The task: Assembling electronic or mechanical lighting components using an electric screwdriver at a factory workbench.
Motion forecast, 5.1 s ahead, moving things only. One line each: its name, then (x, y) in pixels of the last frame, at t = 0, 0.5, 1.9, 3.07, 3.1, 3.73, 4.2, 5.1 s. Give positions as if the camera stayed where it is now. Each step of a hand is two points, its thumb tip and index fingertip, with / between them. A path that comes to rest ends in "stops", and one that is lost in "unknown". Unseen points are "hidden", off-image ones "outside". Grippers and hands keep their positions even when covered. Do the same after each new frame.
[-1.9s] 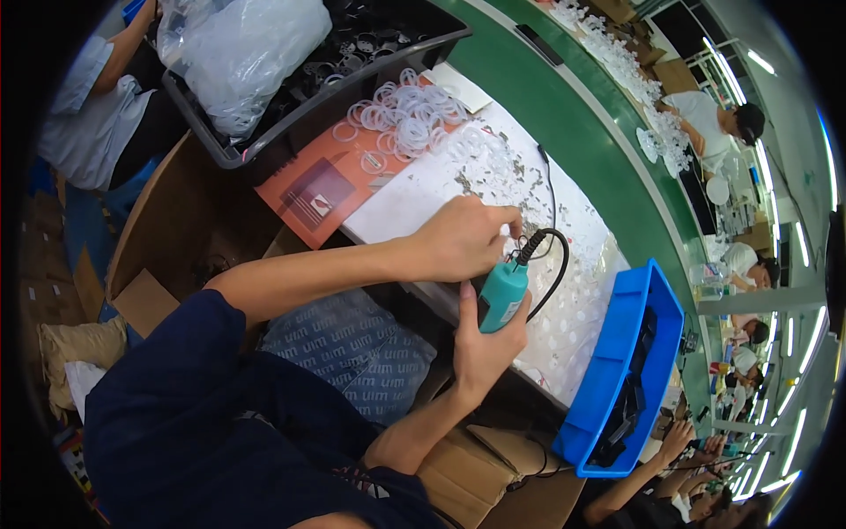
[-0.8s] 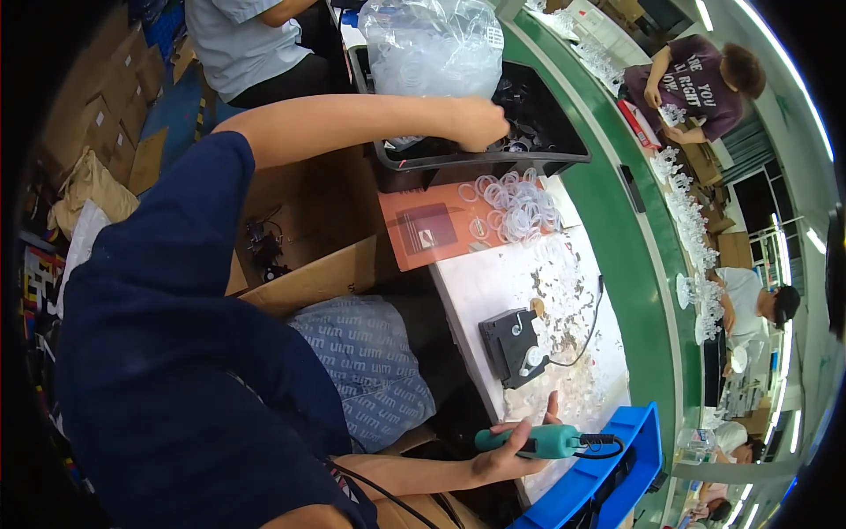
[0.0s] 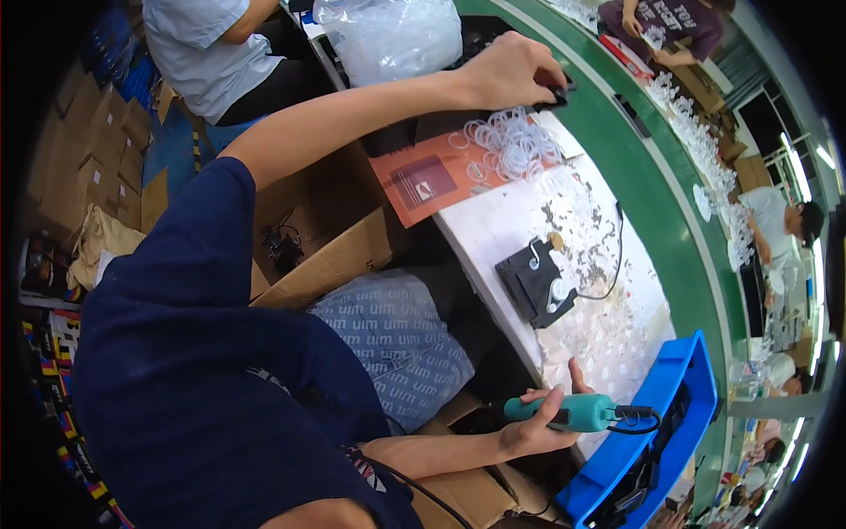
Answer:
teal electric screwdriver: (568, 413) (563, 420) (611, 437) (690, 305) (690, 305) (688, 304) (714, 346) (665, 381)
black perforated oval cover: (556, 95) (562, 300) stops
left hand: (548, 95)/(557, 80) (543, 305)/(559, 303) (604, 254)/(622, 250) (610, 266)/(630, 253) (610, 265)/(629, 252) (609, 266)/(628, 254) (614, 283)/(619, 279) (592, 282)/(599, 276)
right hand: (562, 386)/(581, 376) (553, 394)/(579, 387) (653, 454)/(659, 425) (743, 328)/(734, 297) (742, 328)/(733, 297) (741, 324)/(730, 296) (759, 369)/(750, 346) (730, 425)/(731, 374)

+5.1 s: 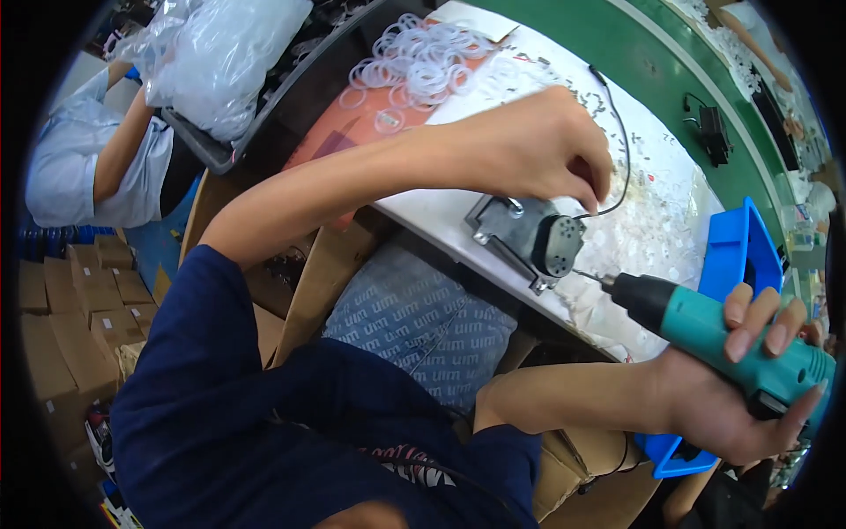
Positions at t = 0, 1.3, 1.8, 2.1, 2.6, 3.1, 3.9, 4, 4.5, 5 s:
teal electric screwdriver: (724, 344) (668, 269) (663, 281) (707, 338) (726, 362) (718, 357) (720, 361) (720, 363) (737, 313) (731, 276)
black perforated oval cover: (562, 246) (555, 241) (549, 243) (557, 248) (557, 248) (557, 248) (557, 248) (557, 248) (557, 248) (543, 235)
left hand: (592, 200)/(599, 186) (584, 253)/(586, 240) (582, 254)/(584, 242) (594, 251)/(613, 243) (595, 247)/(630, 238) (593, 247)/(628, 234) (590, 246)/(627, 228) (590, 244)/(627, 229) (594, 236)/(647, 206) (494, 259)/(560, 257)
right hand: (801, 422)/(811, 333) (767, 305)/(740, 209) (761, 302)/(728, 213) (786, 447)/(793, 321) unknown

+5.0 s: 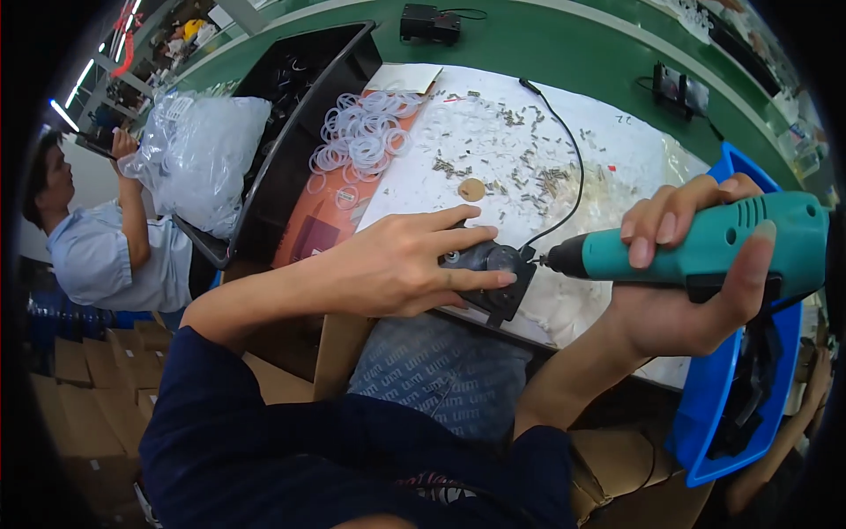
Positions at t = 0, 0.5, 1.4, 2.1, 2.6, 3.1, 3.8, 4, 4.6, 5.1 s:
teal electric screwdriver: (687, 247) (697, 254) (697, 247) outside outside outside (528, 497) (510, 513) (503, 505) (537, 498)
black motor housing with cable: (484, 278) (485, 278) (488, 277) (469, 219) (637, 528) hidden hidden hidden hidden hidden
black motor housing with cable: (679, 89) (679, 89) (679, 89) (679, 89) (679, 89) (679, 89) (521, 64) (446, 287) (439, 271) (439, 271)
black perforated oval cover: (494, 266) (496, 268) (503, 268) (497, 215) hidden hidden hidden hidden hidden hidden
left hand: (454, 300)/(512, 283) (450, 298)/(506, 281) (454, 301)/(512, 283) (460, 237)/(496, 182) outside/(664, 512) (682, 132)/(678, 126) (530, 114)/(491, 7) (452, 302)/(447, 214) (427, 157)/(436, 118) (496, 112)/(494, 102)
right hand: (776, 255)/(722, 171) (770, 252)/(717, 168) (683, 205)/(677, 166) outside outside outside outside/(599, 519) outside outside/(554, 520) outside/(589, 502)

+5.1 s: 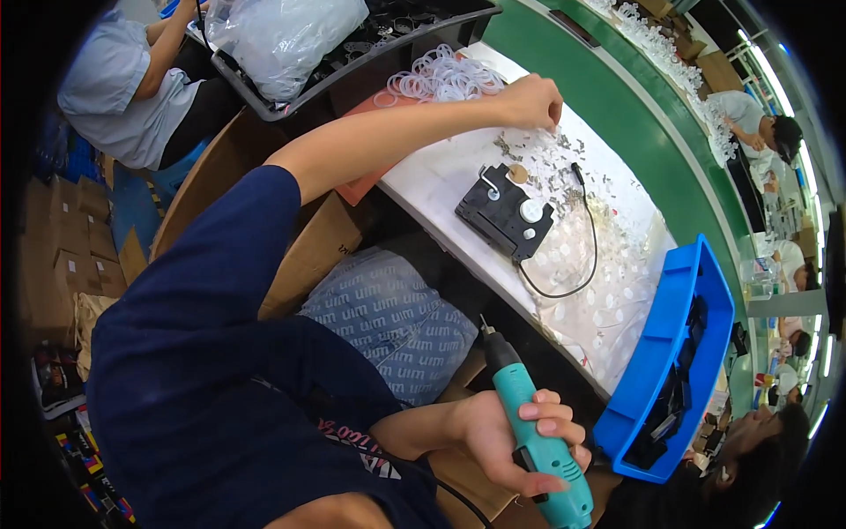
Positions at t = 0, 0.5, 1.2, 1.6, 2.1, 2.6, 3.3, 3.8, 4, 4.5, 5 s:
teal electric screwdriver: (535, 430) (535, 414) (536, 253) (540, 239) (528, 271) (582, 346) (693, 201) (674, 197) (673, 199) stops
black motor housing with cable: (505, 213) (505, 213) (489, 219) (488, 216) (504, 222) stops
left hand: (551, 129)/(552, 121) (537, 216)/(541, 208) (534, 203)/(542, 197) (543, 179)/(567, 164) (550, 189)/(566, 177) (564, 143)/(566, 133) (563, 165)/(575, 155) (569, 178)/(587, 167) (570, 182)/(593, 161) (571, 196)/(604, 165) (566, 196)/(599, 168)
right hand: (569, 482)/(577, 438) (571, 458)/(580, 417) (505, 231)/(537, 238) (500, 232)/(541, 226) (492, 261)/(527, 255) (588, 323)/(598, 312) (752, 202)/(731, 185) (731, 194)/(712, 177) (730, 199)/(713, 181) (731, 202)/(712, 184) (730, 200)/(707, 178)

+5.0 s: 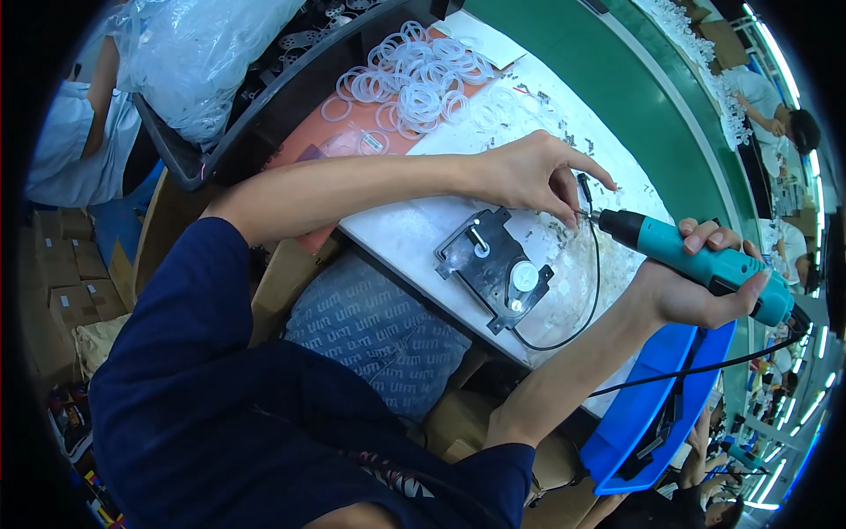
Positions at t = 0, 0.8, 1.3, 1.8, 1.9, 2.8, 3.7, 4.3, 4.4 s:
teal electric screwdriver: (695, 259) (699, 264) (658, 366) (661, 380) (665, 414) (621, 480) (585, 506) (577, 502) (581, 498)
black perforated oval cover: hidden hidden hidden hidden hidden hidden (548, 251) (533, 272) (531, 272)
left hand: (571, 224)/(614, 188) (567, 223)/(603, 202) (588, 264)/(618, 265) (578, 206)/(592, 193) (567, 187)/(574, 176) outside (551, 236)/(537, 208) (573, 275)/(579, 261) (558, 280)/(580, 271)
right hand: (765, 284)/(745, 238) (769, 281)/(749, 243) (755, 439)/(753, 340) (751, 454)/(750, 361) (739, 490)/(754, 402) (669, 527)/(697, 460) outside/(654, 504) outside/(642, 493) outside/(643, 488)

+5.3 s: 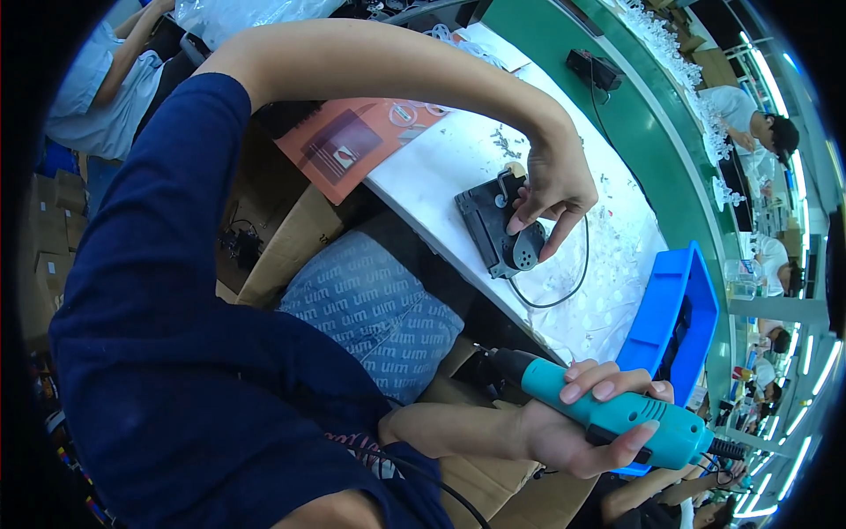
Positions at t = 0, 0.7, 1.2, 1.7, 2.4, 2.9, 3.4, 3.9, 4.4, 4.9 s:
teal electric screwdriver: (601, 407) (606, 400) (606, 400) (629, 407) (679, 320) (651, 257) (640, 241) (628, 244) (624, 232) (658, 296)
left hand: (511, 229)/(537, 254) (512, 226)/(536, 258) (509, 232)/(531, 261) (509, 228)/(530, 259) (577, 131)/(590, 139) (488, 287)/(530, 271) (486, 279)/(531, 259) (484, 276)/(527, 254) (485, 272)/(525, 251) (483, 279)/(519, 260)
right hand: (651, 439)/(659, 381) (654, 429)/(660, 370) (653, 427)/(658, 371) (676, 442)/(687, 379) (781, 357)/(764, 275) (759, 252)/(720, 191) (732, 198)/(702, 169) (724, 209)/(690, 175) (699, 178)/(675, 159) (756, 378)/(735, 260)

